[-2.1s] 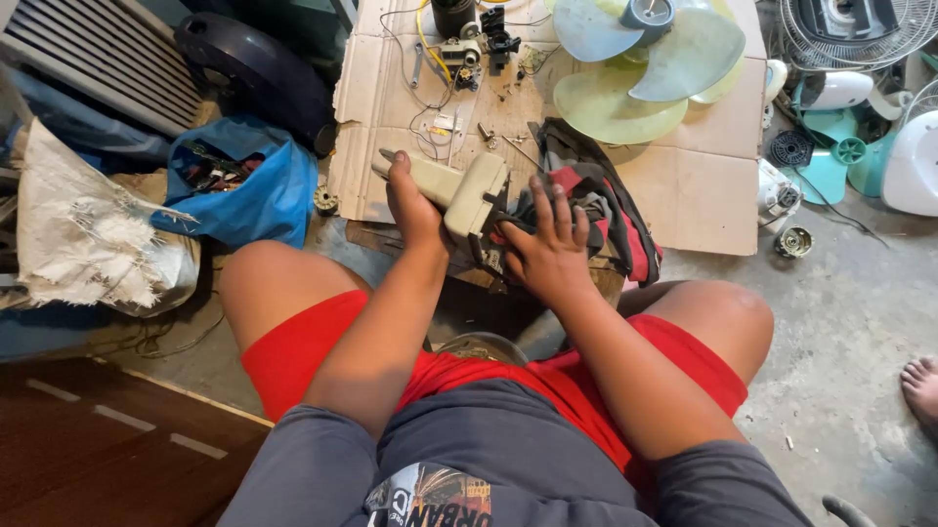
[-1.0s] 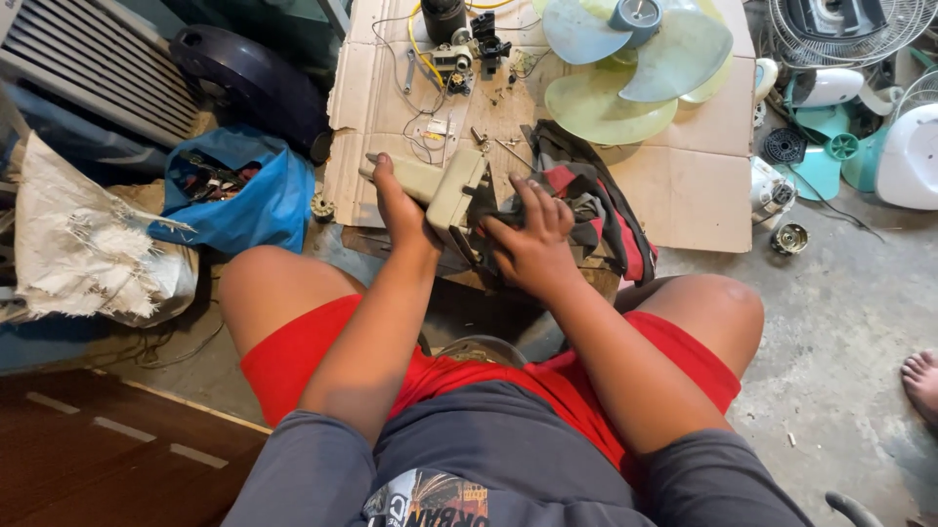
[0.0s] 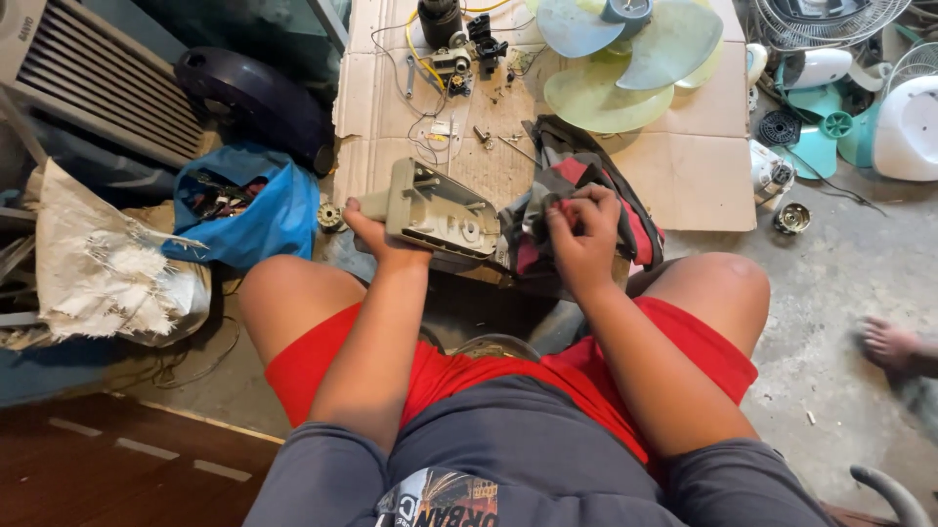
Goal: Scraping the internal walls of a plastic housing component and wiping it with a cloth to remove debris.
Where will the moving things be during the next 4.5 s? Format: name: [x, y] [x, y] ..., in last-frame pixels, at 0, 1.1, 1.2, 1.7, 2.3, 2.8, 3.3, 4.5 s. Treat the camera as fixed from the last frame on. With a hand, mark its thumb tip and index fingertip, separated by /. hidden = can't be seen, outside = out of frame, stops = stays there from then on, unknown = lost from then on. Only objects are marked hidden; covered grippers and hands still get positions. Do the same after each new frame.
beige plastic fan housing: [432, 214] [437, 235] [445, 234] [435, 228] [432, 225] [434, 223] [435, 213] [450, 187]
left hand: [340, 187]/[364, 197] [353, 208]/[382, 196] [360, 205]/[389, 192] [353, 194]/[385, 187] [351, 196]/[383, 196] [355, 198]/[386, 197] [349, 187]/[382, 182] [376, 152]/[378, 165]
right hand: [548, 213]/[563, 223] [489, 225]/[514, 206] [492, 223]/[513, 207] [491, 226]/[516, 209] [488, 233]/[514, 210] [485, 232]/[513, 208] [557, 190]/[579, 184] [505, 264]/[503, 213]

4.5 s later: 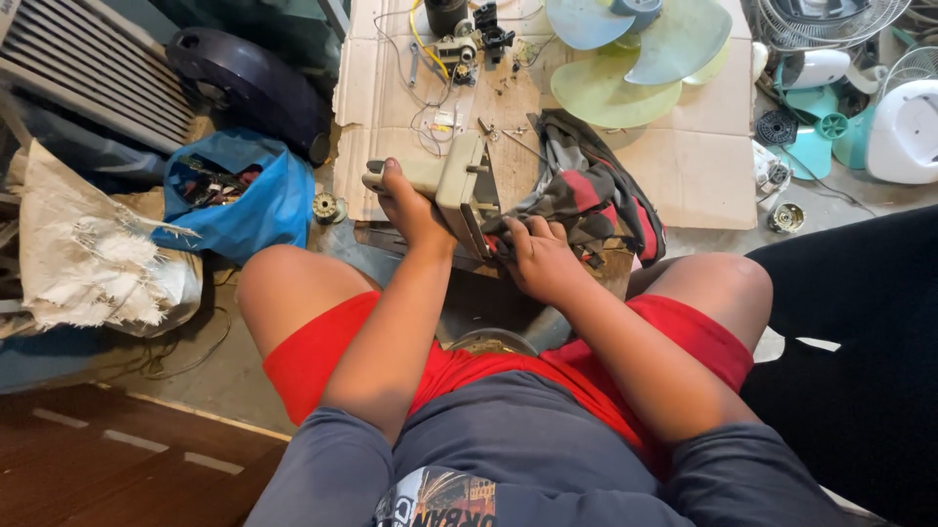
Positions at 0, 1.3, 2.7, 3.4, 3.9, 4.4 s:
beige plastic fan housing: [459, 187] [514, 173] [467, 222] [470, 227] [471, 230] [385, 222]
left hand: [386, 151]/[385, 163] [528, 194]/[455, 141] [420, 144]/[421, 170] [434, 156]/[421, 178] [436, 160]/[422, 179] [306, 157]/[319, 178]
right hand: [510, 265]/[510, 214] [509, 271]/[514, 229] [526, 221]/[524, 220] [545, 209]/[547, 193] [536, 217]/[533, 203] [520, 226]/[515, 188]

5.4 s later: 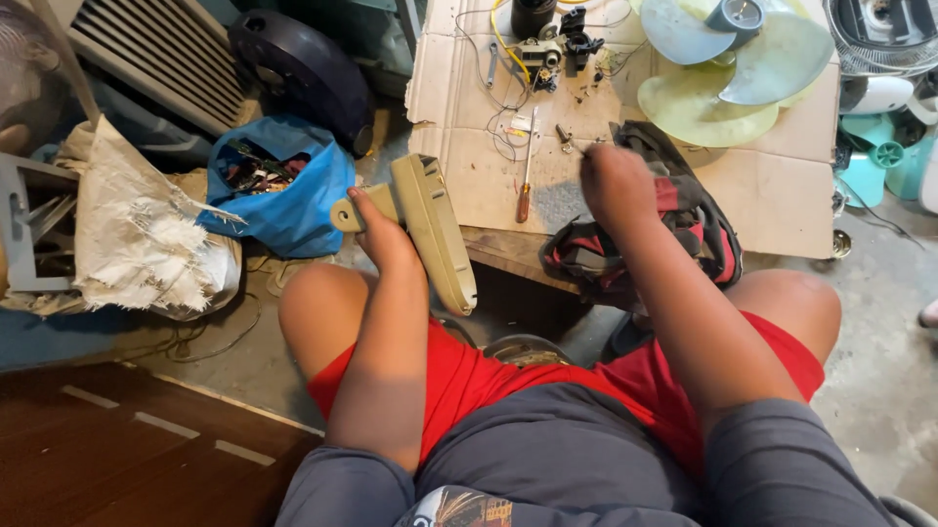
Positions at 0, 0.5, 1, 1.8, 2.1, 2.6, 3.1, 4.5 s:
screwdriver with red and white handle: [580, 151] [462, 199] [464, 206] [460, 215] [466, 211] [454, 207] [453, 209] [460, 212]
left hand: [354, 176]/[373, 207] [369, 184]/[381, 214] [373, 185]/[385, 210] [377, 181]/[382, 207] stops
right hand: [563, 192]/[551, 169] [498, 204]/[481, 195] [501, 210]/[482, 204] [499, 219]/[479, 213] [503, 217]/[486, 209] [494, 212]/[469, 206] [492, 216]/[469, 206] [502, 218]/[477, 210]

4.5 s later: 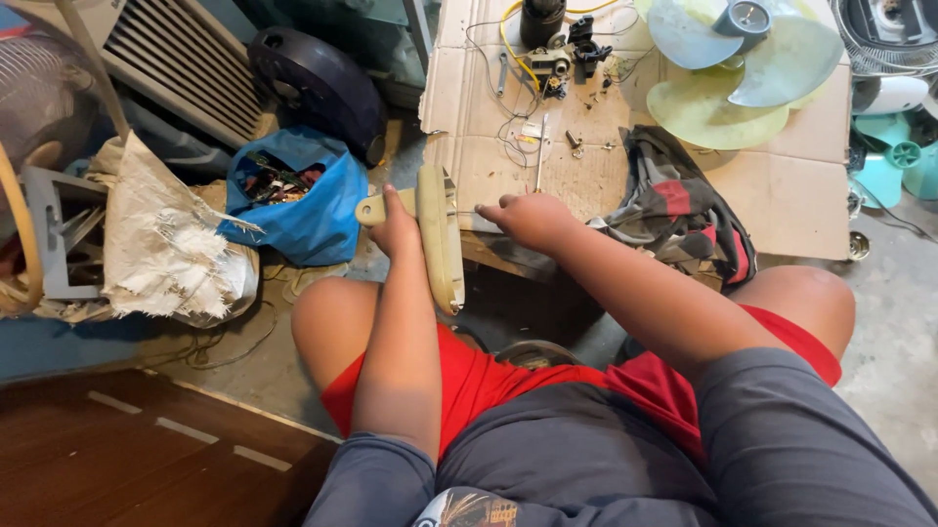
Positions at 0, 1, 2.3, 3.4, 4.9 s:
beige plastic fan housing: [437, 228] [437, 231] [437, 233] [438, 233] [456, 228]
screwdriver with red and white handle: [469, 212] [472, 204] [470, 205] [476, 206] [588, 200]
screwdriver with orange-brown handle: [539, 160] [539, 160] [539, 160] [539, 160] [510, 239]
left hand: [390, 186]/[387, 214] [392, 182]/[389, 215] [394, 180]/[387, 210] [395, 184]/[393, 210] [419, 178]/[404, 201]
right hand: [510, 218]/[485, 210] [506, 205]/[489, 202] [504, 208]/[489, 205] [511, 212]/[496, 206] [527, 269]/[511, 243]

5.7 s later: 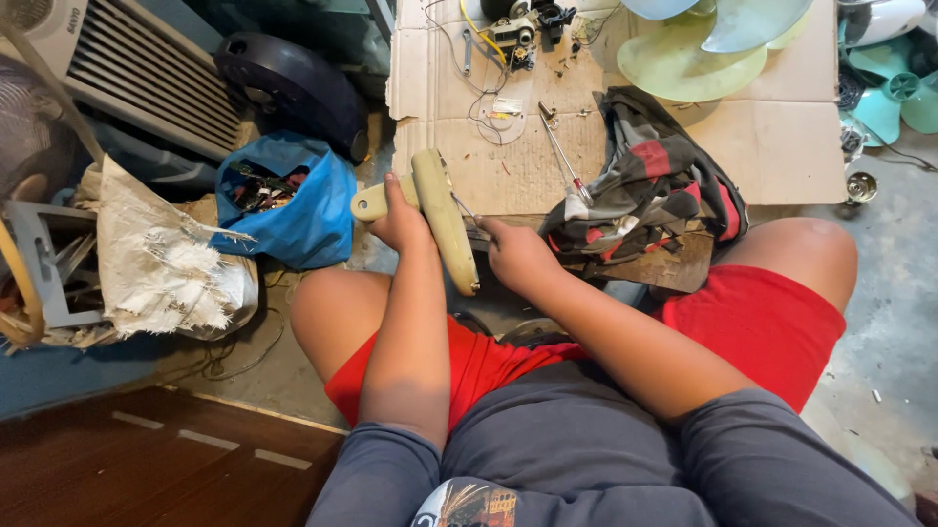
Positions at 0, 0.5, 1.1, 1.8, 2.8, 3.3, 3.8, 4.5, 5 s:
right hand: [495, 240]/[479, 224] [490, 243]/[477, 230] [492, 240]/[480, 223] [489, 235]/[474, 214] [496, 218]/[481, 205] stops

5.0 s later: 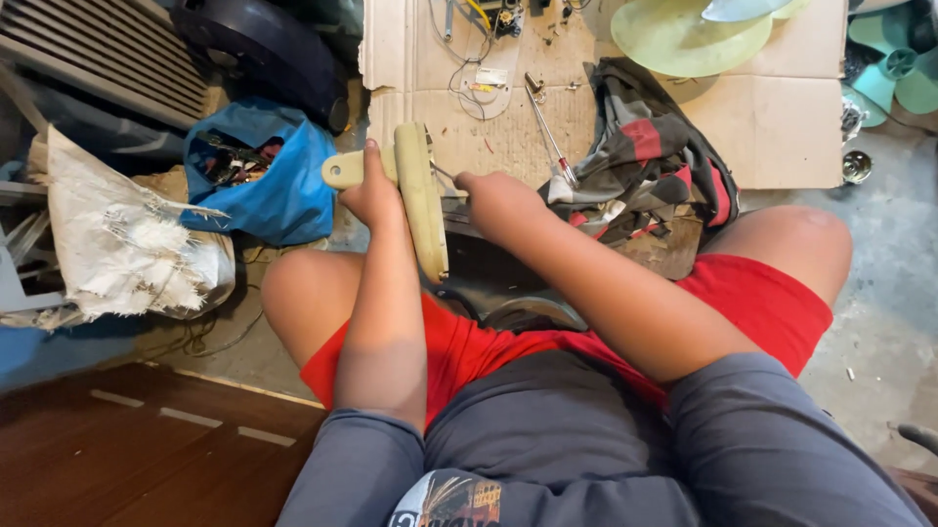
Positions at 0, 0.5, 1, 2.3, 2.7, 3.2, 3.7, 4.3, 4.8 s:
screwdriver with orange-brown handle: [448, 176] [460, 158] [457, 166] [445, 171] [448, 167] [451, 164] [449, 158] [446, 166] [452, 171]
right hand: [476, 195]/[462, 184] [495, 171]/[470, 149] [487, 169]/[478, 164] [485, 174]/[463, 173] [485, 172]/[467, 169] [489, 179]/[464, 169] [488, 169]/[467, 161] [481, 176]/[464, 170] [485, 179]/[469, 174]

